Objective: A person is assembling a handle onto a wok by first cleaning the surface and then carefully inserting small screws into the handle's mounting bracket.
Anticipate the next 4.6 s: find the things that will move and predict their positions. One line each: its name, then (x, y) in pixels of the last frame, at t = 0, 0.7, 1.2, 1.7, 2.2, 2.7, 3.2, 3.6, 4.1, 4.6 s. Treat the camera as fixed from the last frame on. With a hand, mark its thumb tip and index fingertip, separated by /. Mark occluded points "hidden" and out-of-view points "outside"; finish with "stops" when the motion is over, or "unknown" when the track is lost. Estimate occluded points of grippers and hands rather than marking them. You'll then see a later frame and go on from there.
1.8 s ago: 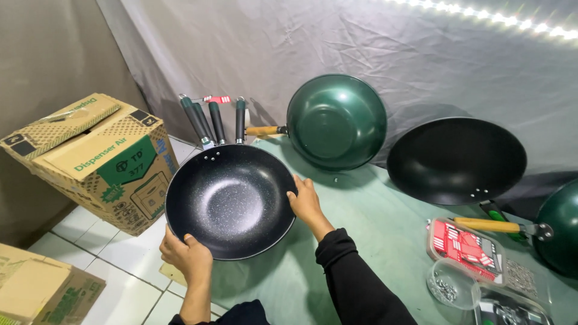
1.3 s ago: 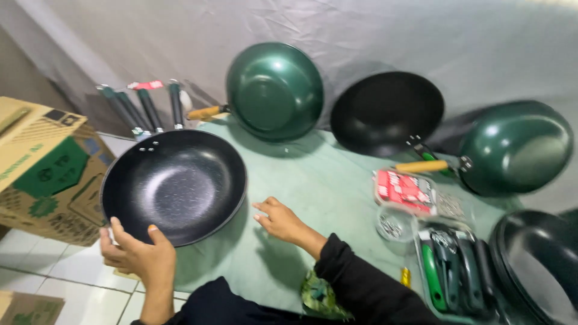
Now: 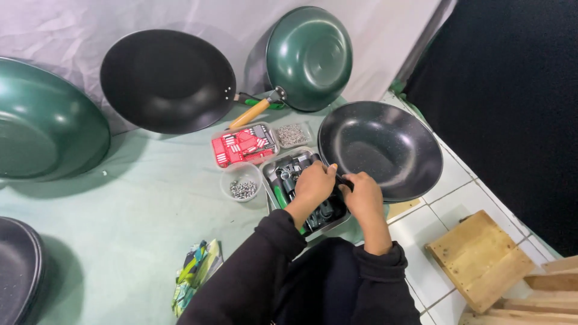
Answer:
handleless green wok with black interior: (381, 151) (377, 152) (375, 150) (340, 131) (188, 190) (147, 225) stops
shiny metal handle bracket: hidden (289, 174) (289, 174) (289, 174) (289, 174) (289, 174) (289, 174) (289, 174) (282, 173) (274, 171)
left hand: (335, 167)/(327, 175) (335, 167)/(332, 178) (344, 176)/(345, 192) (316, 200)/(322, 219) (199, 252)/(215, 260) (187, 266)/(208, 265) (215, 246)/(236, 247) (265, 181)/(275, 181) (267, 167)/(275, 165) (274, 178)/(272, 172)
right hand: (342, 186)/(344, 178) (354, 189)/(350, 198) (368, 186)/(357, 197) (346, 201)/(338, 211) (246, 219)/(249, 229) (212, 219)/(217, 227) (217, 198)/(235, 204) (290, 155)/(288, 160) (286, 162)/(287, 163) (279, 152)/(275, 151)

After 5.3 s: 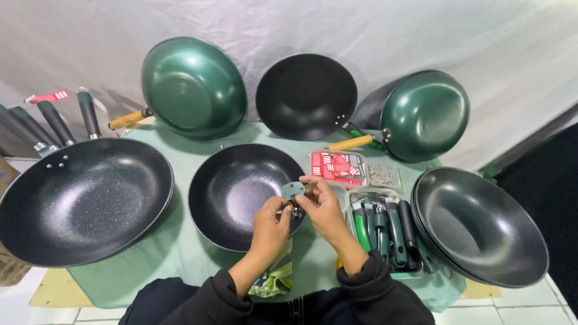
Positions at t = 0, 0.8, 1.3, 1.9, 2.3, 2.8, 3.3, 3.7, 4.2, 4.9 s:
shiny metal handle bracket: (294, 197) (275, 205) (277, 203) (278, 209) (280, 208) (276, 202) (280, 203) (289, 196) (289, 198) (287, 212)
left hand: (289, 206)/(292, 209) (267, 199)/(272, 210) (278, 209)/(277, 197) (274, 204)/(275, 195) (275, 208)/(280, 204) (279, 209)/(281, 205) (288, 211)/(281, 197) (287, 214)/(282, 201) (284, 211)/(285, 201) (275, 204)/(282, 203)
right hand: (297, 197)/(301, 178) (284, 203)/(280, 201) (285, 207)/(279, 205) (284, 211)/(281, 206) (288, 208)/(285, 204) (287, 211)/(285, 206) (296, 202)/(290, 198) (299, 197)/(297, 198) (297, 196)/(297, 197) (292, 202)/(295, 196)

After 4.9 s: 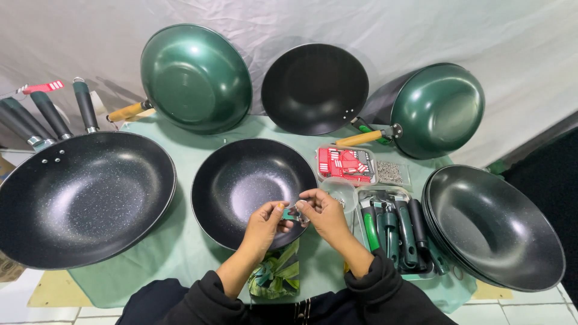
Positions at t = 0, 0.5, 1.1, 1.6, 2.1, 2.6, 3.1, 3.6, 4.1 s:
handleless green wok with black interior: (255, 195) (255, 195) (255, 189) (268, 159) (250, 166) (261, 185) (260, 184) (251, 175) (254, 175)
shiny metal handle bracket: (294, 214) (309, 218) (329, 213) (324, 207) (326, 210) (319, 208) (287, 222) (269, 205) (275, 206)
left hand: (281, 206)/(288, 204) (300, 222)/(290, 208) (292, 228)/(291, 227) (272, 171)/(271, 187) (230, 179)/(231, 170) (266, 214)/(282, 223) (278, 214)/(283, 218) (262, 197)/(263, 207) (266, 201)/(274, 209)
right hand: (299, 203)/(301, 197) (314, 214)/(310, 207) (333, 204)/(328, 200) (323, 201)/(323, 196) (325, 195)/(323, 193) (316, 201)/(319, 191) (286, 215)/(292, 205) (282, 196)/(279, 198) (273, 226)/(272, 213)

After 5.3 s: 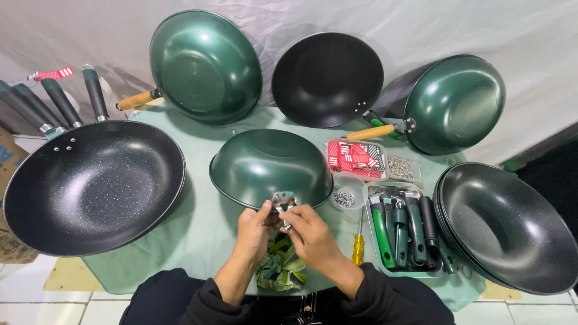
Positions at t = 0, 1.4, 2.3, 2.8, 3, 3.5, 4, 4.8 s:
shiny metal handle bracket: (284, 206) (305, 193) (284, 208) (290, 203) (284, 207) (294, 200) (283, 209) (280, 213)
left hand: (270, 201)/(281, 209) (277, 206)/(282, 210) (279, 205)/(285, 208) (275, 207)/(276, 205) (277, 206)/(285, 207) (276, 207)/(283, 211) (280, 205)/(288, 202) (279, 208)/(272, 200)
right hand: (290, 225)/(282, 215) (301, 211)/(302, 198) (283, 230)/(280, 217) (285, 224)/(285, 211) (284, 229)/(280, 217) (291, 220)/(291, 207) (283, 231)/(279, 218) (357, 183)/(356, 179)

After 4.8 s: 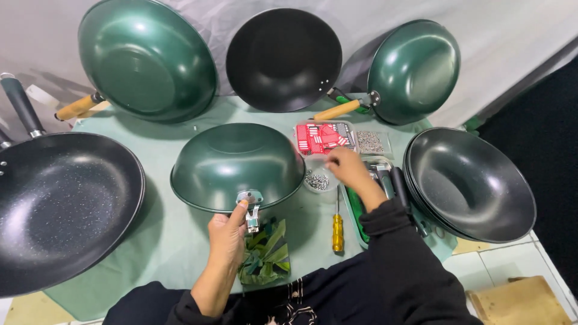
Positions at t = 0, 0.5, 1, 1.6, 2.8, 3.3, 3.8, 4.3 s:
small silver screw: hidden hidden (319, 159) (272, 229) hidden hidden hidden hidden
left hand: (249, 203)/(241, 195) (244, 201)/(250, 210) (246, 206)/(241, 198) stops
right hand: (327, 164)/(326, 161) (316, 184)/(313, 182) (317, 162)/(315, 159) (274, 232)/(272, 228) (255, 204)/(256, 193) (263, 210)/(260, 194) (273, 205)/(272, 200) (304, 211)/(302, 203)

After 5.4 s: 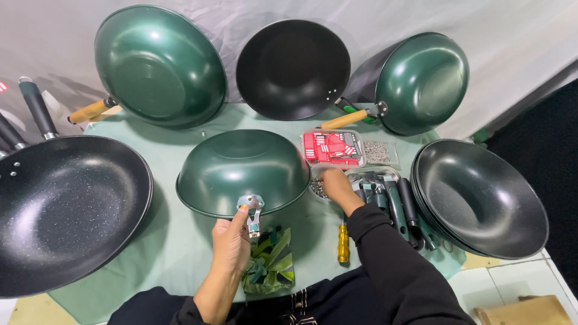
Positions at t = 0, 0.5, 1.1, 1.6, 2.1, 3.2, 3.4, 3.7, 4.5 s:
shiny metal handle bracket: (252, 212) (252, 209) (255, 210) (260, 209) (263, 214) stops
small silver screw: hidden hidden (326, 162) (268, 206) stops
left hand: (246, 206)/(253, 205) (245, 205)/(250, 214) (252, 205)/(248, 202) (255, 206)/(252, 203) (257, 207)/(259, 213) (257, 207)/(264, 208) (258, 207)/(256, 219) (258, 207)/(264, 209) (258, 207)/(266, 206)
right hand: (326, 182)/(323, 186) (327, 181)/(326, 182) (330, 165)/(324, 162) (270, 203)/(267, 203) (271, 210)/(267, 205) (274, 209)/(272, 204) stops

